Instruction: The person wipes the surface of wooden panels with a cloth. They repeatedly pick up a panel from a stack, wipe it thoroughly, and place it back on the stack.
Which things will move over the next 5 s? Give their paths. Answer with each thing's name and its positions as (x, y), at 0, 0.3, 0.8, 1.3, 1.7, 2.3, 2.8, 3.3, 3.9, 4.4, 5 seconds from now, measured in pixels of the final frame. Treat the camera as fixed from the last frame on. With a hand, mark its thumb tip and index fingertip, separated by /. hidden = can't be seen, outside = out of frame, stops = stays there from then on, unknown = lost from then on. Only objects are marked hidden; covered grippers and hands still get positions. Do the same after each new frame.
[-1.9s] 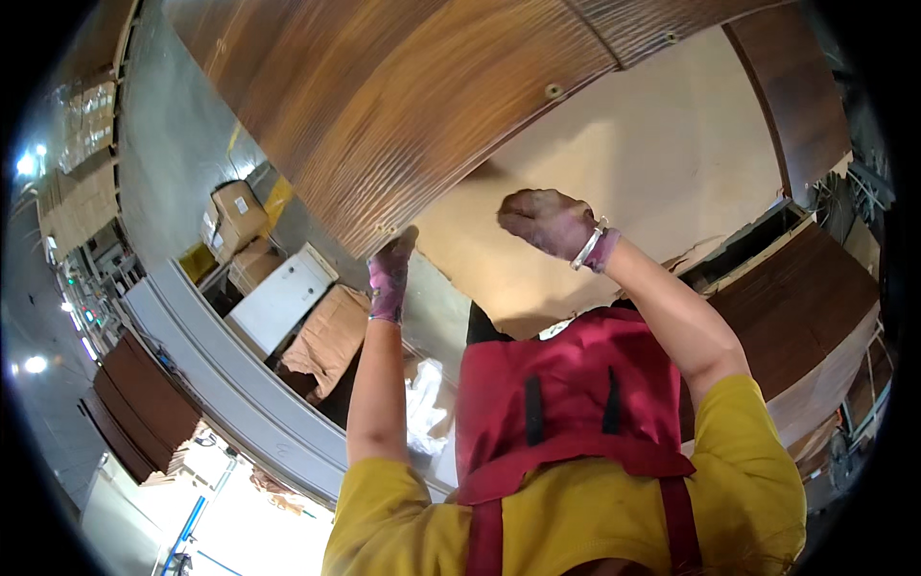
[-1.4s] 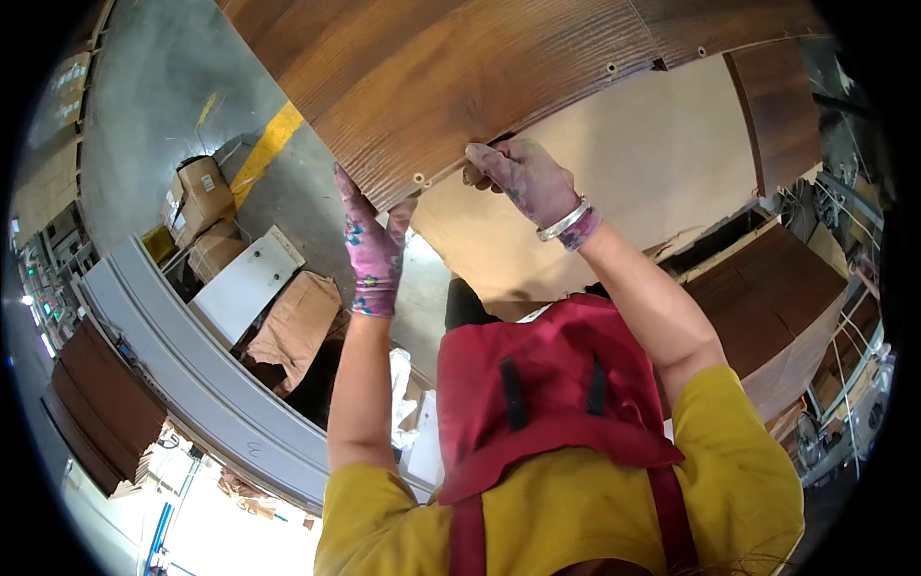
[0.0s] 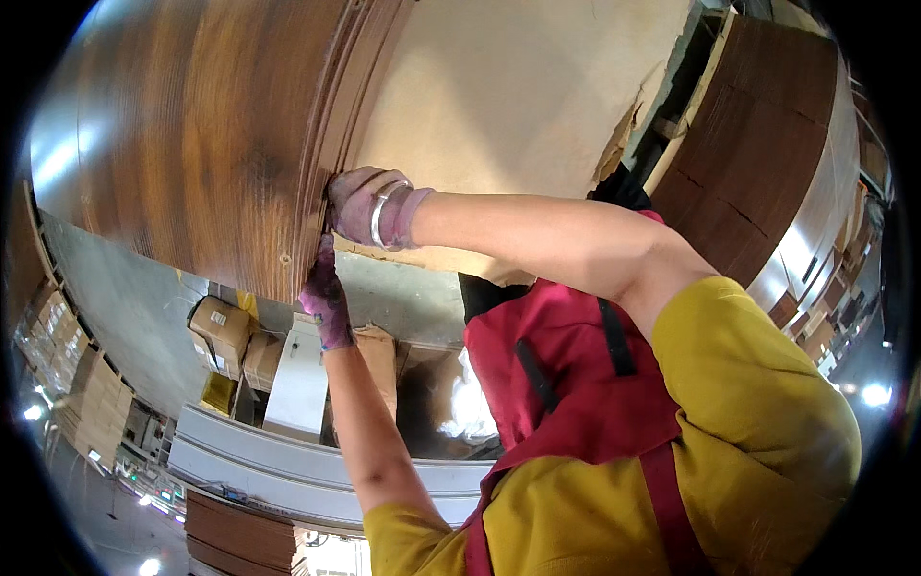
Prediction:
left hand: (323, 240)/(311, 239) (341, 245)/(322, 239) (332, 246)/(327, 230) (337, 242)/(320, 229) (364, 226)/(337, 219) (360, 218)/(350, 206) (351, 223)/(340, 210) (306, 265)/(285, 250) (222, 271)/(217, 274) (198, 279)/(216, 242) (210, 291)/(205, 279)
right hand: (388, 211)/(369, 190) (380, 222)/(375, 207) (378, 215)/(380, 207) (376, 224)/(377, 214) (410, 207)/(415, 201) (387, 217)/(381, 213) (370, 212)/(367, 206) (364, 144)/(364, 143) (338, 32)/(381, 68) (348, 24)/(382, 62) (599, 124)/(600, 127)

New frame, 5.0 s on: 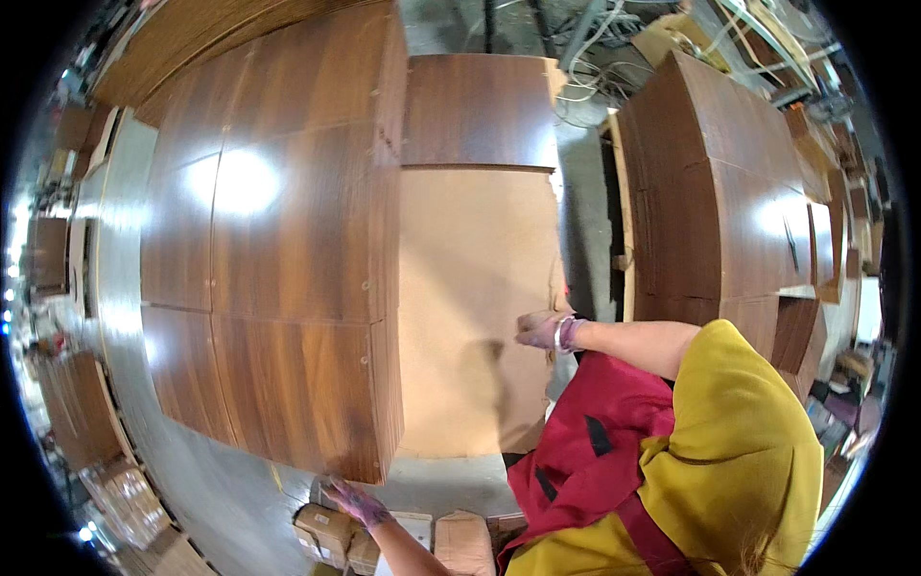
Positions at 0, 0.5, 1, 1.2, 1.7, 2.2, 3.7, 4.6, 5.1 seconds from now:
left hand: (326, 484)/(320, 480) (407, 448)/(391, 436) (519, 317)/(515, 305) (533, 398)/(527, 394) (463, 535)/(456, 526) (545, 559)/(541, 551) outside outside outside
right hand: (516, 339)/(525, 335) (565, 248)/(566, 248) (572, 240)/(569, 238) (630, 320)/(625, 317) (617, 381)/(615, 373) (598, 391)/(599, 386) outside outside outside

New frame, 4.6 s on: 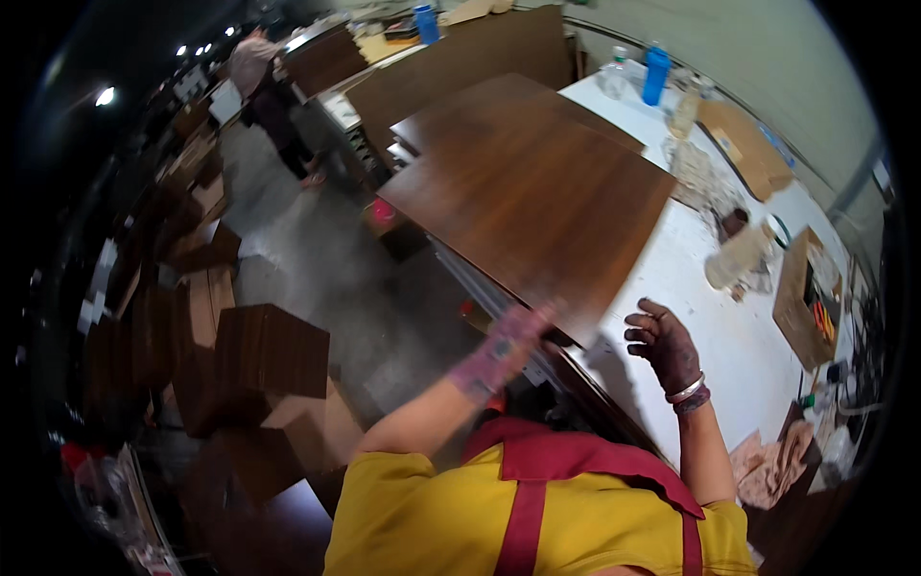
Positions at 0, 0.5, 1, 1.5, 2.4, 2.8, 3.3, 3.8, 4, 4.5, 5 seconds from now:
peach wiping cloth: (770, 467) (770, 467) (770, 467) (752, 467) (790, 405) (779, 379) (713, 341) (654, 390) (725, 442) (728, 493) hidden
dark wooden panel: (532, 216) (551, 212) (666, 282) (701, 415) (689, 401) (691, 393) (686, 394) (686, 407) (675, 399) (693, 398) (785, 486)
left hand: (546, 302)/(559, 323) (410, 170)/(443, 172) (590, 293)/(593, 269) (619, 395)/(617, 385) (604, 375)/(605, 373) (585, 391)/(607, 382) (615, 398)/(627, 377) (611, 340)/(617, 364) (610, 358)/(614, 363) (611, 309)/(609, 299) (715, 544)/(765, 521)
right hand: (662, 313)/(642, 304) (679, 268)/(666, 263) (728, 392)/(729, 381) (764, 457)/(793, 443) (790, 398)/(783, 393) (765, 374)/(757, 377) (682, 347)/(681, 343) (602, 414)/(594, 414) (695, 456)/(692, 443) (709, 483)/(708, 479) unknown

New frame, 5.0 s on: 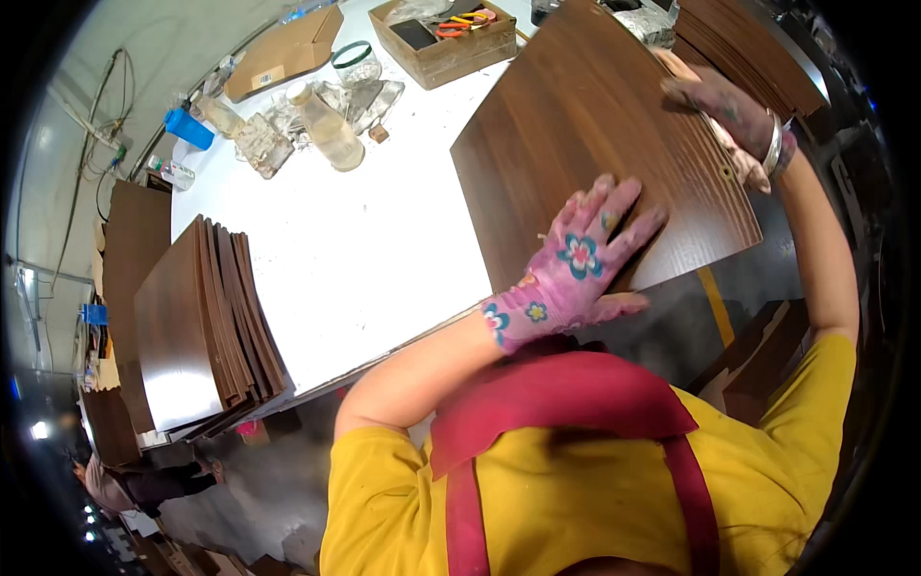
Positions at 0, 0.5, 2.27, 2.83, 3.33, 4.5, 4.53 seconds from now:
peach wiping cloth: (719, 127) (620, 184) (411, 282) (626, 228) (711, 196) (680, 289) (672, 295)
dark wooden panel: (597, 158) (503, 208) (439, 244) (491, 202) (641, 146) stops
dark wooden panel: (641, 122) (641, 122) (641, 122) (641, 122) (634, 124) (643, 163) (637, 164)
left hand: (631, 279)/(640, 196) (511, 325)/(525, 291) (372, 229)/(370, 210) (395, 225)/(395, 198) (600, 149)/(592, 134) (541, 125)/(550, 126) (553, 137)/(556, 126)
right hand: (691, 96)/(647, 77) (593, 158)/(596, 162) (411, 335)/(401, 334) (623, 227)/(629, 221) (710, 177)/(710, 164) (693, 244)/(677, 236) (686, 251)/(670, 244)

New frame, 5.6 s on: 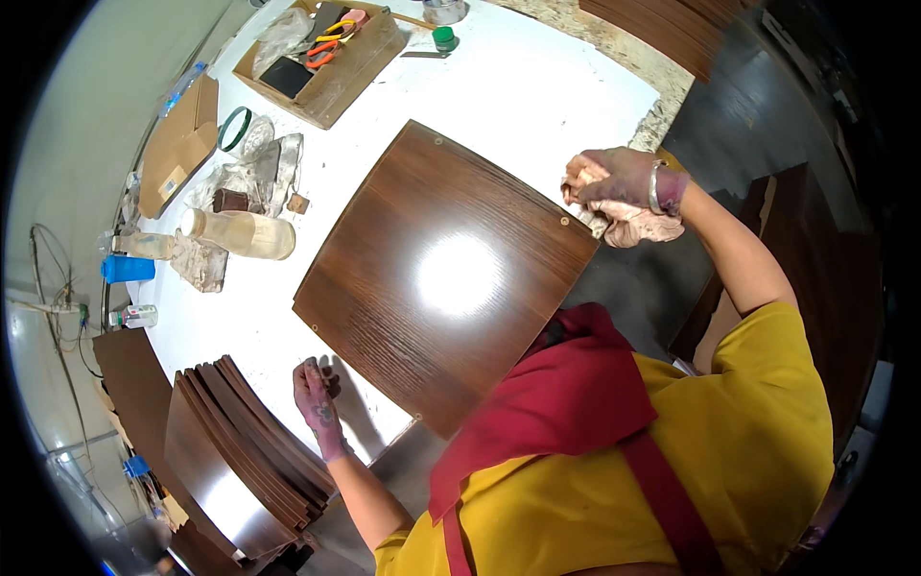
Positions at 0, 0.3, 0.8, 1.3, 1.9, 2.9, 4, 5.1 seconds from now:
peach wiping cloth: (619, 209) (588, 216) (588, 207) (454, 261) (458, 225) (273, 457) (443, 127) (390, 172)
dark wooden panel: (446, 274) (445, 269) (423, 253) (404, 267) stops
dark wooden panel: (216, 475) (216, 475) (216, 475) (216, 475) (216, 475) (235, 480) (423, 300) (418, 286)
translucent bottle with white cap: (242, 233) (242, 233) (242, 233) (251, 232) (206, 281) (211, 271) stops
left hand: (312, 365)/(317, 361) (360, 358)/(335, 350) (346, 324)/(318, 320) (221, 203)/(214, 201) (194, 278)/(166, 287) (280, 562)/(279, 553) (385, 392)/(379, 372) (376, 380)/(365, 366)
right hand: (580, 196)/(579, 174) (554, 220)/(555, 199) (548, 199)/(543, 188) (476, 280)/(439, 241) (470, 228)/(446, 199) (262, 471)/(251, 461) (397, 154)/(394, 156) (357, 214)/(354, 198)

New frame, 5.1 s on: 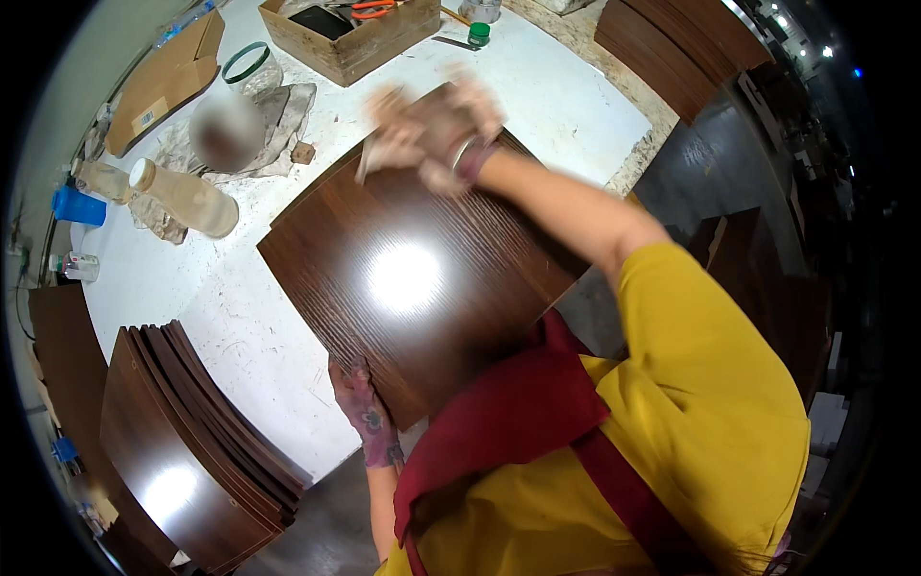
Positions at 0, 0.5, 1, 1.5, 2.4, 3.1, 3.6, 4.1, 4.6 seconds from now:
peach wiping cloth: (424, 132) (446, 187) (438, 337) (412, 258) (571, 45) (584, 177) (596, 100) (424, 271) (549, 159)
dark wooden panel: (417, 259) (411, 277) (423, 254) (424, 246) (377, 197) (451, 247) (435, 248) (430, 237) (432, 251)
left hand: (357, 358)/(340, 344) (321, 347)/(346, 334) (338, 338)/(357, 338) (344, 348)/(355, 344) (299, 286)/(279, 258) (327, 316)/(342, 279) (352, 285)/(309, 270) (346, 289)/(315, 270) (343, 285)/(316, 266)
right hand: (380, 167)/(376, 152) (427, 220)/(430, 201) (467, 339)/(451, 330) (422, 281)/(407, 262) (550, 60)/(532, 58) (601, 196)/(596, 163) (608, 102)/(595, 59) (435, 277)/(419, 257) (543, 199)/(535, 178)

